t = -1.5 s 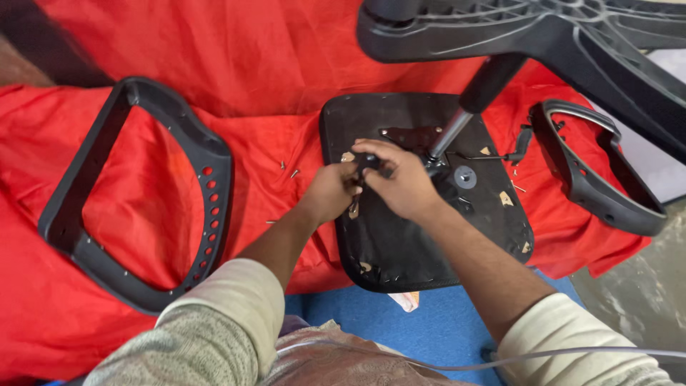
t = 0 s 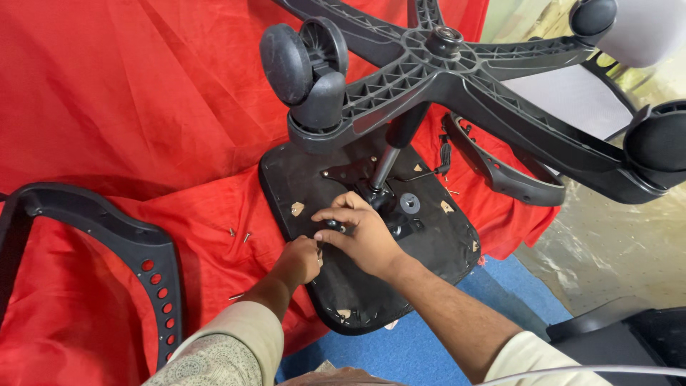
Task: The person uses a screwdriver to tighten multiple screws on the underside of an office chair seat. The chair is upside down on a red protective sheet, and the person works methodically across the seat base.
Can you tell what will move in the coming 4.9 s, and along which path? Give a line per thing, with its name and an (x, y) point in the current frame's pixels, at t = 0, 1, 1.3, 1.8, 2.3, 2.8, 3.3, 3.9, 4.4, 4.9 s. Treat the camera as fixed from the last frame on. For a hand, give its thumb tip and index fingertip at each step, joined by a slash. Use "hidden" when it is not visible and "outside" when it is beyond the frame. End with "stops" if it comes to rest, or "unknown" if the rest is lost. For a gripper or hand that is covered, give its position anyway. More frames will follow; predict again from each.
right hand: (318, 239)/(314, 219) (315, 239)/(301, 209) (308, 242)/(306, 216) (326, 238)/(304, 210) (324, 225)/(323, 198) (310, 233)/(311, 219) (311, 236)/(295, 211) (313, 231)/(300, 208) (309, 231)/(299, 207) (308, 233)/(304, 217)

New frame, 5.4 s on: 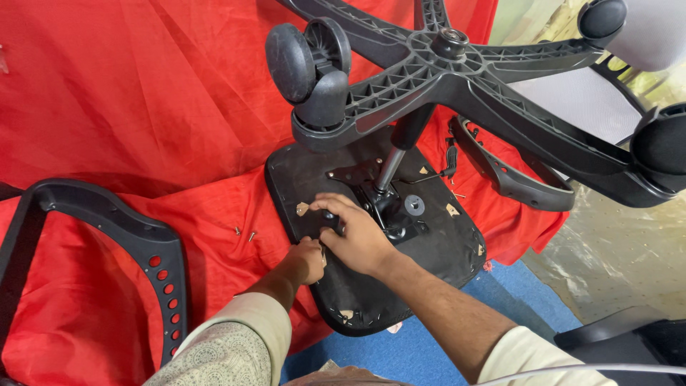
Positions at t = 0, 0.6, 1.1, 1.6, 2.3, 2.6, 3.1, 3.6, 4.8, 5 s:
right hand: (322, 233)/(311, 207) (322, 229)/(310, 208) (318, 230)/(311, 199) (321, 234)/(319, 216) (322, 233)/(318, 214) (332, 227)/(323, 204) (318, 220)/(314, 192) (314, 227)/(315, 194) (320, 232)/(320, 206) (323, 236)/(317, 208)

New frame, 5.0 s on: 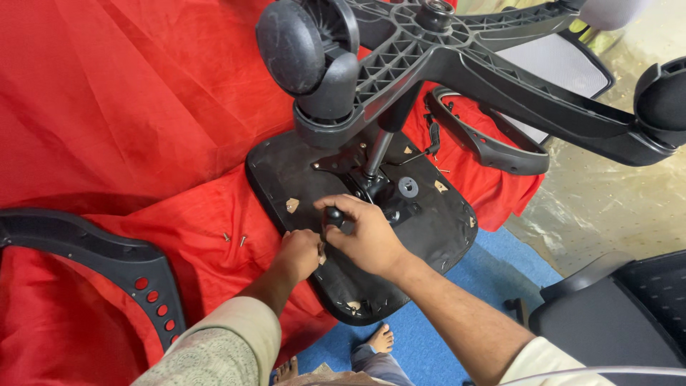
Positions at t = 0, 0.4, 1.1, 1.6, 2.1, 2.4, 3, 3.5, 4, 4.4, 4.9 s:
right hand: (328, 233)/(317, 205) (318, 230)/(315, 206) (315, 229)/(313, 199) (313, 224)/(313, 206) (308, 229)/(308, 207) (320, 219)/(319, 190) (315, 220)/(313, 195) (312, 221)/(312, 202) (319, 225)/(309, 200) (315, 224)/(308, 195) (309, 227)/(302, 205)

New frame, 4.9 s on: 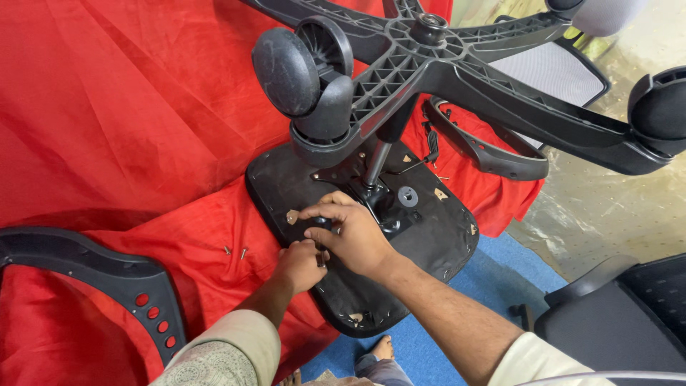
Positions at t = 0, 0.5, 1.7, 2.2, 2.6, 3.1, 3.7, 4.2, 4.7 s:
black-handled screwdriver: (322, 225) (318, 226) (314, 228) (319, 229) (330, 226) (336, 219) (333, 218) (336, 221) (329, 217)
right hand: (309, 238)/(301, 217) (301, 239)/(303, 221) (297, 243)/(293, 221) (305, 248)/(298, 222) (326, 238)/(319, 209) (332, 227)/(329, 200) (328, 222)/(317, 199) (329, 231)/(318, 205) (322, 226)/(317, 201)

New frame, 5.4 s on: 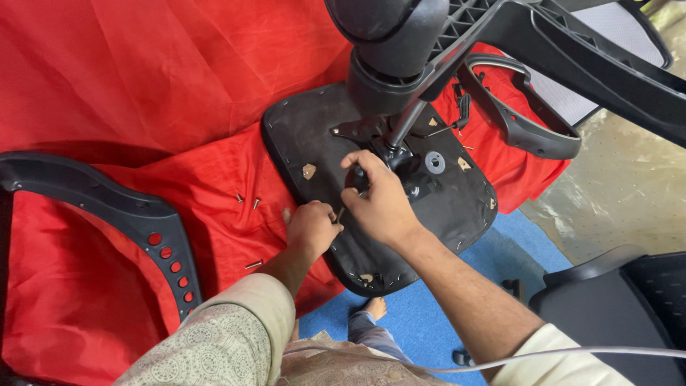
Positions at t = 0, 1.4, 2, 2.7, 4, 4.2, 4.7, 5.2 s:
black-handled screwdriver: (356, 182) (349, 191) (351, 185) (352, 193) (351, 201) (360, 197) (375, 194) (376, 195)
right hand: (346, 193)/(346, 168) (330, 198)/(331, 177) (339, 199)/(332, 176) (351, 212)/(335, 179) (342, 222)/(346, 195) (357, 215)/(349, 194) (373, 208)/(362, 191) (374, 208)/(364, 193)

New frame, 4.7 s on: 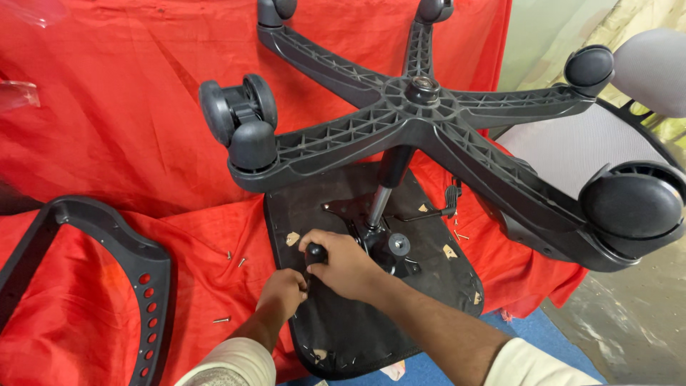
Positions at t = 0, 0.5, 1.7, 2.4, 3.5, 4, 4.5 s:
black-handled screwdriver: (315, 255) (315, 256) (321, 238) (308, 237) (307, 240) (306, 245) (310, 245)
left hand: (304, 295)/(304, 290) (304, 293)/(303, 291) (309, 279)/(310, 273) (307, 280)/(308, 276) (310, 289)/(308, 282) (309, 288)/(311, 285) (311, 287)/(303, 279)
right hand: (312, 268)/(304, 250) (312, 269)/(304, 252) (324, 241)/(323, 220) (300, 246)/(298, 226) (299, 253)/(291, 220) (292, 257)/(290, 239) (298, 255)/(295, 240)

